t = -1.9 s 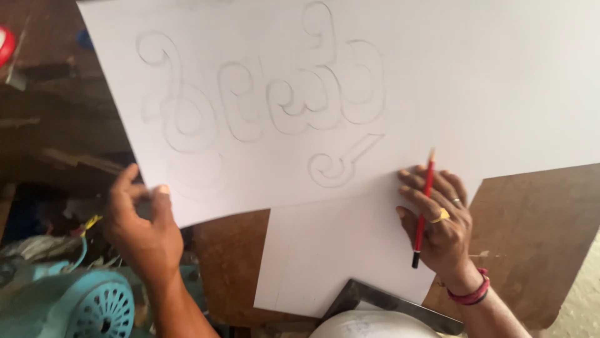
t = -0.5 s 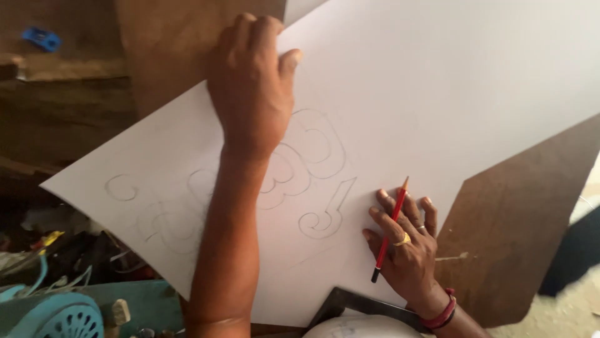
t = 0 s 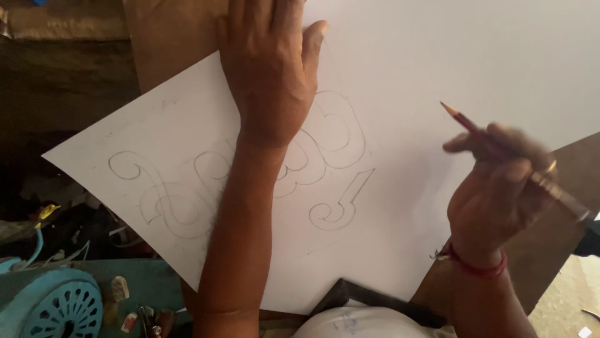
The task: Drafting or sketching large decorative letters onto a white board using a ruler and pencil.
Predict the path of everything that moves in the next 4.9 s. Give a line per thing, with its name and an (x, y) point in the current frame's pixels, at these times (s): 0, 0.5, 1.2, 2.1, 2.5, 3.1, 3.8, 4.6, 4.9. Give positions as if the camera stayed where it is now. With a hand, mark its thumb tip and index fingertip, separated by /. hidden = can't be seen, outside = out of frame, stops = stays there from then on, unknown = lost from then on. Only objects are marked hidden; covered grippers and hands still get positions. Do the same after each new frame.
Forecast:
red pencil: (516, 161) (476, 131) (476, 126) (494, 160) (533, 156) (474, 63) (562, 105) (550, 109) (548, 112)
white board with sketched letters: (394, 108) (392, 109) (390, 110) (399, 110) (406, 152) (375, 156) (432, 171) stops
right hand: (517, 170)/(491, 148) (451, 122)/(453, 109) (447, 111)/(451, 109) (476, 155)/(482, 141) (501, 141)/(507, 128) (445, 46)/(444, 39) (530, 91)/(533, 88) (519, 94)/(526, 83) (517, 96)/(520, 90)

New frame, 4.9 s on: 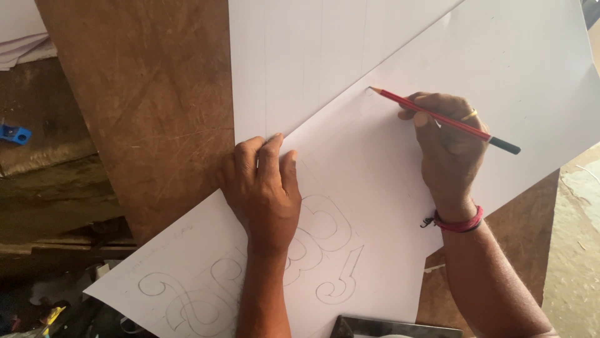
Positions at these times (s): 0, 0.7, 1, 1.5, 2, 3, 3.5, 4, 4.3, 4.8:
right hand: (419, 112)/(420, 107) (426, 114)/(427, 111) (425, 114)/(425, 110) (421, 122)/(423, 118) (417, 115)/(418, 111) (416, 116)/(415, 115) (419, 113)/(420, 110) (422, 112)/(422, 109) (416, 113)/(417, 108) (433, 113)/(432, 101)

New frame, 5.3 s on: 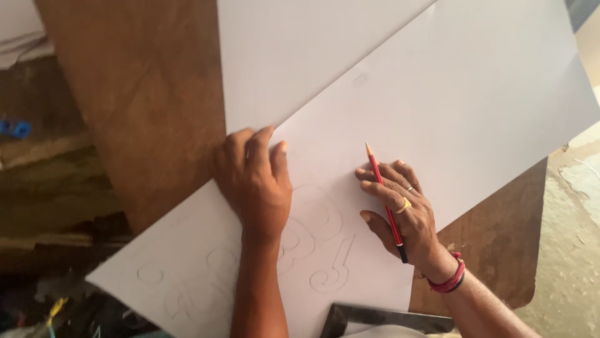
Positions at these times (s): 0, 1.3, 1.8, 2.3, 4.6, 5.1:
red pencil: (386, 203) (383, 203) (390, 195) (435, 144) (376, 166) (365, 161)
white board with sketched letters: (366, 182) hidden (350, 106) (356, 104) hidden hidden
right hand: (360, 208)/(368, 181) (362, 203)/(362, 188) (374, 194)/(374, 178) (415, 136)/(411, 128) (346, 171)/(358, 152) (341, 167)/(351, 142)

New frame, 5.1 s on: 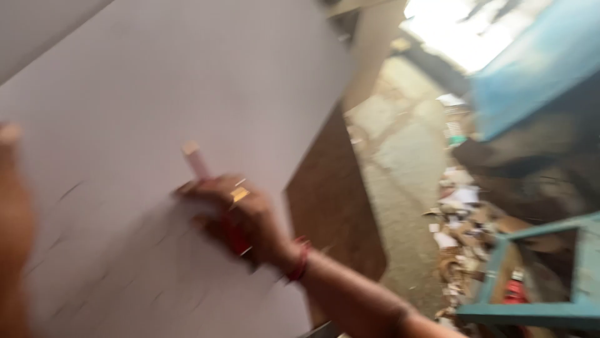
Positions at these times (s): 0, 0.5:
red pencil: (220, 205) (255, 193)
right hand: (199, 219)/(195, 191) (238, 197)/(223, 174)

